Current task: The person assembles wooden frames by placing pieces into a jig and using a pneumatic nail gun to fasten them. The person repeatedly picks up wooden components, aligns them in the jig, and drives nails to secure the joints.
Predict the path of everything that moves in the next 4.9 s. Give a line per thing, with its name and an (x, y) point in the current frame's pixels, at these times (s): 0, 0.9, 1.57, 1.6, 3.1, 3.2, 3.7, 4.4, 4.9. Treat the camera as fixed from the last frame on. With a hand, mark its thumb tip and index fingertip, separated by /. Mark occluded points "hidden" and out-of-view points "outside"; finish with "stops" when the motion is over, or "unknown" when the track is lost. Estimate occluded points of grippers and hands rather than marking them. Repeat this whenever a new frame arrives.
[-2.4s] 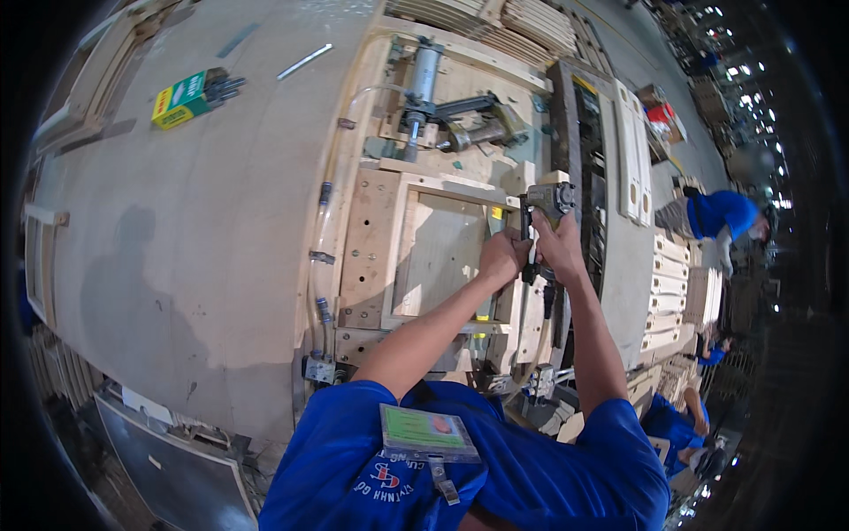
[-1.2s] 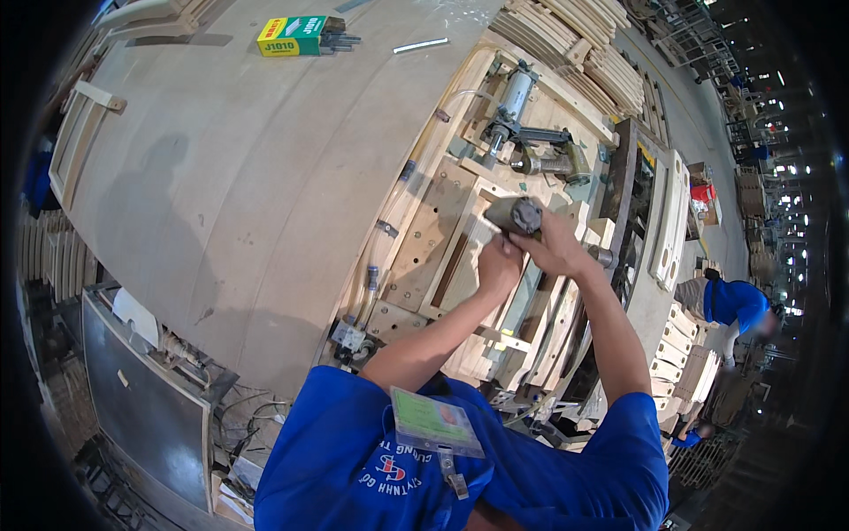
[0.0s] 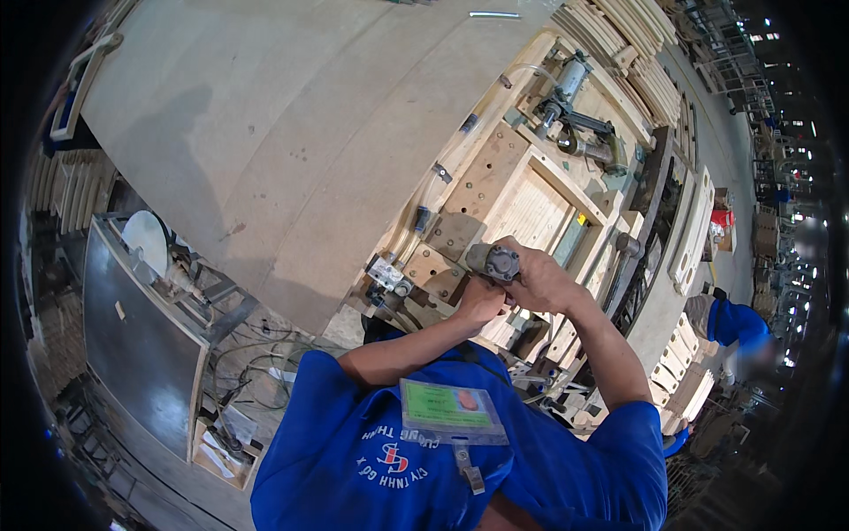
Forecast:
grey pneumatic nail gun: (494, 263) (645, 359) (639, 363) stops
wooden frame: (531, 232) (531, 232) (524, 242) (524, 241) (181, 88) (144, 80) (138, 56) stops
wooden frame: hidden hidden (515, 518) (515, 518) (515, 518) (515, 518) (515, 518) (496, 512) (585, 485)
left hand: (510, 282)/(515, 281) (482, 294)/(477, 280) (493, 297)/(495, 281) (494, 296)/(496, 280) (220, 119)/(205, 104) (184, 93)/(166, 77) (435, 206)/(436, 187) (558, 383)/(561, 377) (571, 434)/(579, 430)
right hand: (505, 286)/(494, 251) (641, 359)/(661, 349) (545, 393)/(542, 388) (547, 392)/(543, 388) (572, 359)/(575, 349) (563, 358)/(566, 349) (500, 403)/(504, 395) (520, 512)/(528, 507) (593, 496)/(601, 494)

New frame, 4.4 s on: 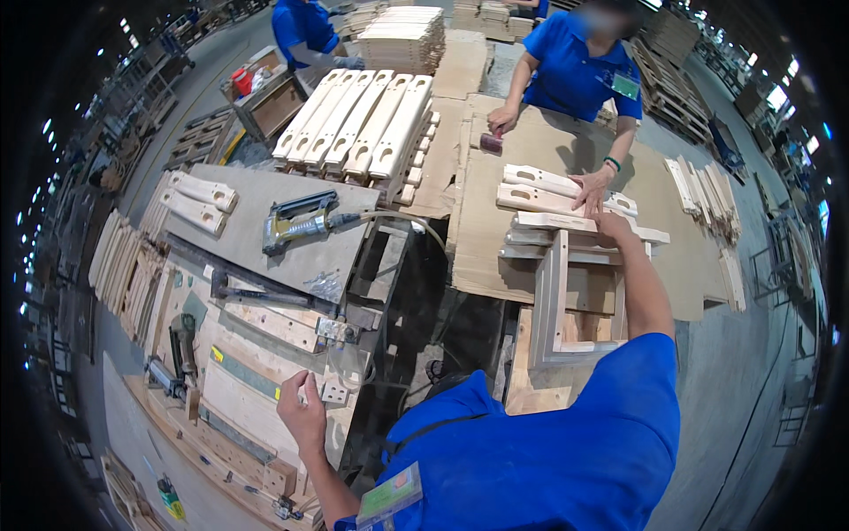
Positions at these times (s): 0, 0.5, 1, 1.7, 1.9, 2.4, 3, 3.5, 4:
metal hammer: (252, 293) (252, 293) (252, 293) (252, 293) (252, 293) (252, 293) (252, 293) (241, 301) (237, 320)
wooden frame: (590, 285) (446, 259) (231, 383) (232, 405) (233, 406) (228, 414) (227, 415) (235, 408) (236, 410)
left hand: (306, 383)/(302, 380) (309, 401)/(300, 395) (299, 410)/(285, 406) (277, 428)/(271, 428) (282, 429)/(274, 429) (275, 455)/(264, 453) (258, 415)/(260, 416) stops
right hand: (592, 237)/(585, 224) (490, 198)/(495, 171) (253, 305)/(270, 280) (237, 356)/(244, 333) (245, 361)/(242, 337) (289, 426)/(274, 416) (311, 346)/(294, 326) (278, 322)/(264, 301) (233, 335)/(243, 336)

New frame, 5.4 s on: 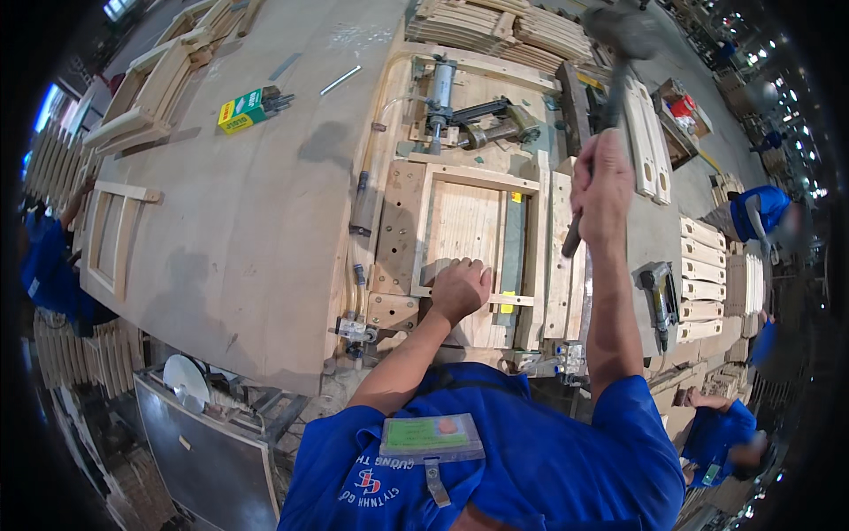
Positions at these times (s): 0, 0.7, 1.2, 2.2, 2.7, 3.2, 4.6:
grey pneumatic nail gun: (659, 296) (659, 296) (659, 296) (575, 322) (555, 331) (556, 331) (568, 199)
metal hammer: (613, 93) (579, 201) (583, 233) stops
left hand: (488, 273)/(479, 272) (491, 277)/(482, 274) (507, 294)/(491, 298) (544, 330)/(528, 340) (539, 340)/(527, 344) (538, 340)/(530, 342) (554, 232)/(553, 234)
right hand: (604, 138)/(580, 167) (579, 226)/(579, 242) (618, 274)/(635, 261) (569, 322)/(572, 315) (546, 326)/(557, 315) (548, 325)/(556, 315) (555, 197)/(562, 197)

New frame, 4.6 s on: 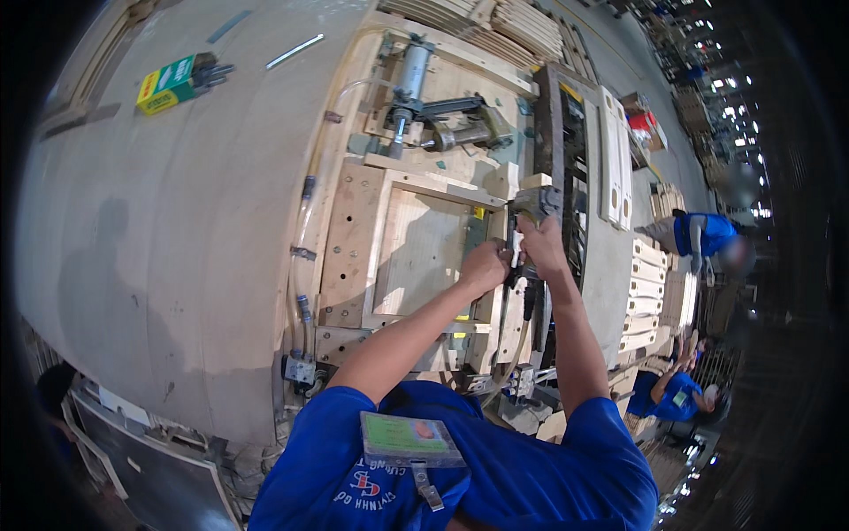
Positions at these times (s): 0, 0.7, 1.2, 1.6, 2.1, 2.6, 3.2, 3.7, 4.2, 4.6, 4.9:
grey pneumatic nail gun: (533, 223) (426, 172) (423, 179) (412, 301) (398, 310) (447, 313) (603, 336) stops
wooden frame: (435, 259) (435, 259) (435, 259) (435, 259) (435, 259) (435, 259) (435, 259) (432, 254) (432, 254) (444, 255) (481, 281)
left hand: (511, 252)/(507, 251) (440, 201)/(441, 203) (444, 203)/(447, 206) (449, 308)/(458, 310) (441, 311)/(452, 313) (448, 335)/(451, 336) (381, 352)/(370, 343) (428, 325)/(421, 309) (430, 321)/(421, 306) (444, 323)/(441, 303) (486, 348)/(481, 322)
right hand: (518, 217)/(524, 216) (430, 193)/(427, 170) (430, 200)/(425, 171) (422, 317)/(409, 292) (413, 325)/(396, 304) (450, 332)/(446, 307) (597, 335)/(615, 317) (541, 371)/(546, 358) (512, 399)/(507, 393) (534, 398)/(530, 391) (541, 405)/(536, 396)

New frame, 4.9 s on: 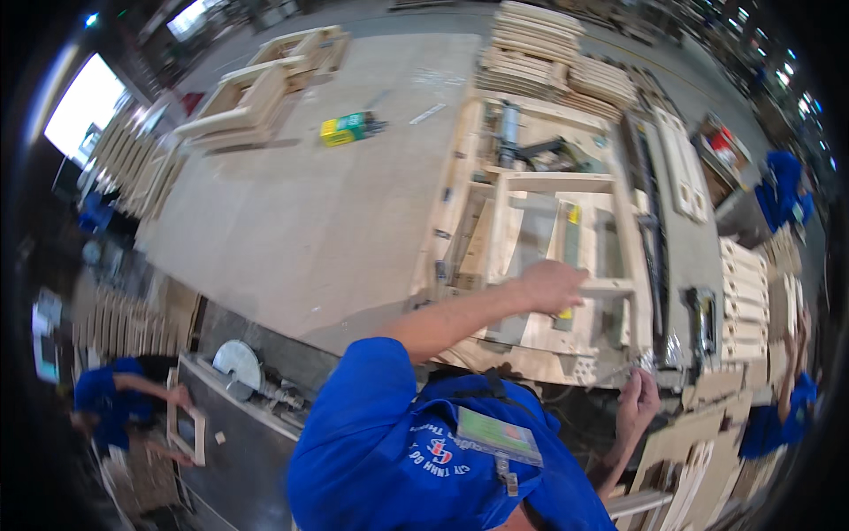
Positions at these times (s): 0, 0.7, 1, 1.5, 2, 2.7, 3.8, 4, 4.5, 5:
wooden frame: (564, 239) (266, 237) (214, 212) stops
wooden frame: (643, 511) (643, 511) (643, 511) (643, 511) (622, 520) (657, 494) (542, 255) (542, 256) (545, 251) (547, 247)
left hand: (579, 305)/(574, 286) (298, 252)/(281, 242) (310, 202)/(294, 187) (504, 284)/(503, 275) (611, 375)/(612, 371) (630, 414)/(630, 408) (539, 306)/(531, 298) (536, 310)/(527, 301) (533, 307)/(531, 295) (509, 299)/(509, 289)
right hand: (636, 374)/(633, 368) (571, 343)/(572, 336) (563, 374)/(565, 367) (583, 430)/(588, 421) (662, 516)/(665, 511) (698, 500)/(708, 491) (585, 251)/(600, 253) (582, 257)/(597, 255) (540, 314)/(546, 296) (540, 315)/(547, 294)

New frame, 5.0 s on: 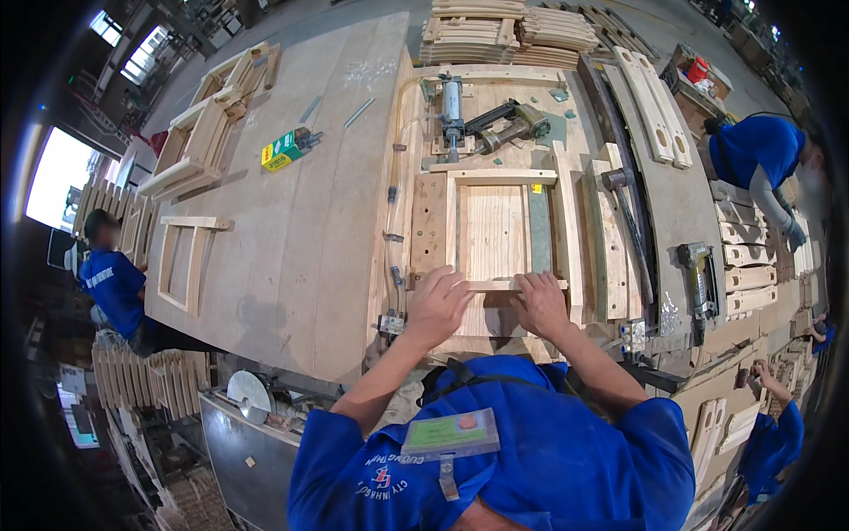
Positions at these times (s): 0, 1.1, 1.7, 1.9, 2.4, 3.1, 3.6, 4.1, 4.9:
grey pneumatic nail gun: (699, 280) (699, 280) (699, 280) (699, 280) (699, 280) (699, 280) (699, 280) (699, 280) (652, 303)
metal hammer: (626, 215) (603, 212) (728, 224) (756, 362) (680, 315) (589, 127) (573, 163) (606, 211) (607, 212)
left hand: (471, 295)/(468, 285) (510, 259)/(503, 264) (512, 260)/(503, 264) (513, 260)/(502, 266) (513, 259)/(504, 266) (518, 262)/(509, 265) (537, 275)/(524, 281) (551, 279)/(534, 286) (586, 330)/(582, 333)
right hand: (515, 300)/(518, 277) (606, 247)/(616, 227) (732, 257)/(706, 244) (719, 369)/(694, 330) (634, 341)/(615, 339) (564, 155)/(549, 160) (582, 193)/(589, 206) (623, 242)/(633, 233) (648, 292)/(648, 297)

